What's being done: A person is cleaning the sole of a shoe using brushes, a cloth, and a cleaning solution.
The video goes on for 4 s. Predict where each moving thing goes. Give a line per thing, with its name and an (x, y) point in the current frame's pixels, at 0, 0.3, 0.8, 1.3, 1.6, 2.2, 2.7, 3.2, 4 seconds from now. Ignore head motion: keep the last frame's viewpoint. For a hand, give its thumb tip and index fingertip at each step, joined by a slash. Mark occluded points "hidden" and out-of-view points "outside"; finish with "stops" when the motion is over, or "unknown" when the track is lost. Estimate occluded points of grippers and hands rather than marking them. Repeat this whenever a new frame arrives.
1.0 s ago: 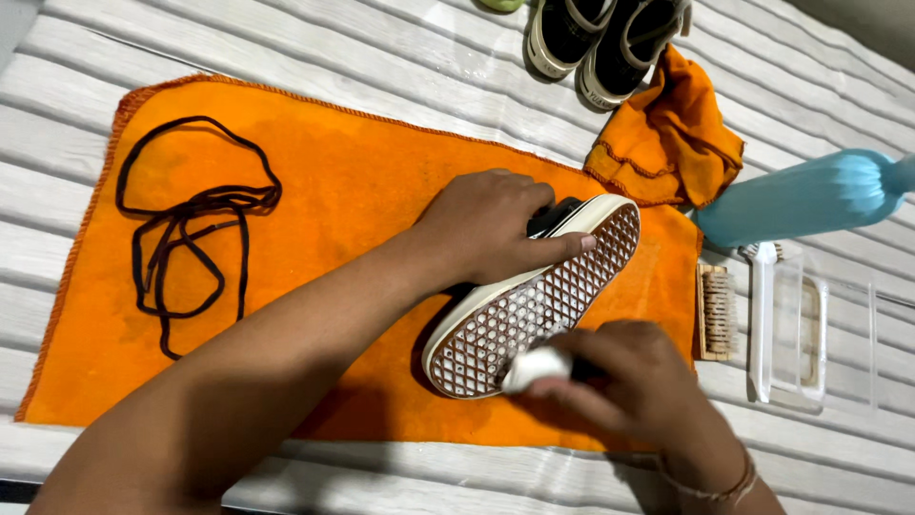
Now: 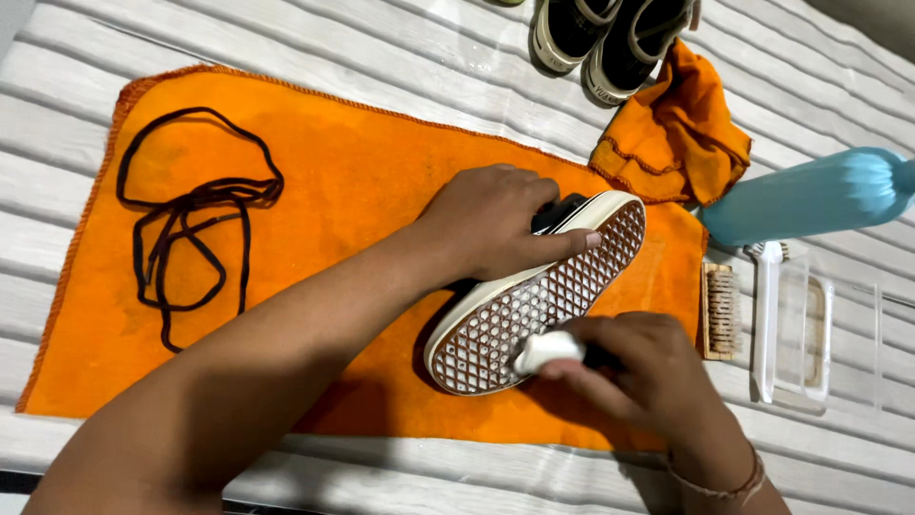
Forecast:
white scrubbing brush with black handle: (558, 352) (562, 346) (530, 383) (565, 343) (560, 350) (570, 343) (545, 377) (577, 348) (562, 366)
right hand: (550, 373)/(561, 337) (552, 365)/(563, 333) (514, 403)/(529, 362) (555, 362)/(570, 330) (554, 365)/(562, 333) (558, 364)/(574, 332) (531, 400)/(550, 364) (565, 371)/(589, 347) (552, 389)/(565, 357)

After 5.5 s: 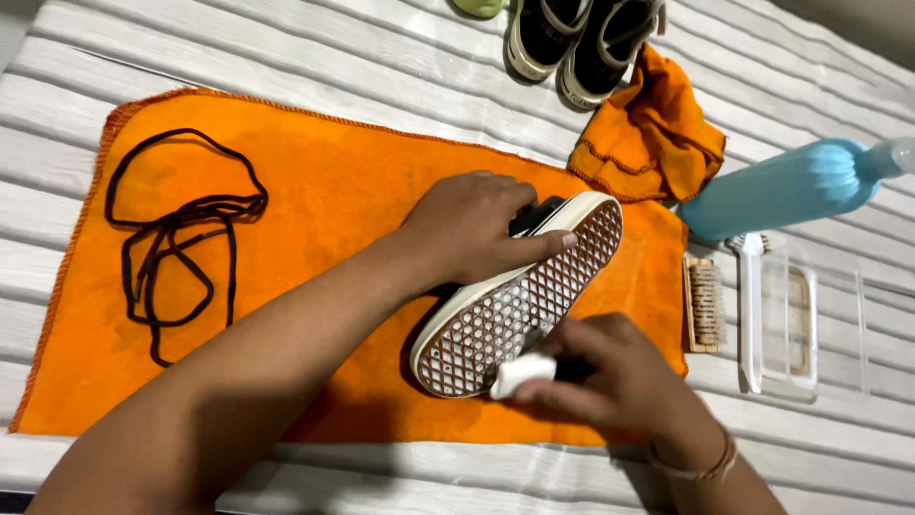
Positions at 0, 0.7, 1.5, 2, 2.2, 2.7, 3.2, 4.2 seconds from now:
white scrubbing brush with black handle: (532, 373) (555, 349) (550, 333) (561, 338) (546, 344) (564, 305) (559, 339) (567, 329)
right hand: (513, 402)/(539, 367) (537, 369)/(562, 343) (537, 357)/(563, 331) (549, 360)/(569, 337) (533, 364)/(559, 340) (564, 322)/(584, 305) (549, 358)/(570, 341) (553, 347)/(575, 329)

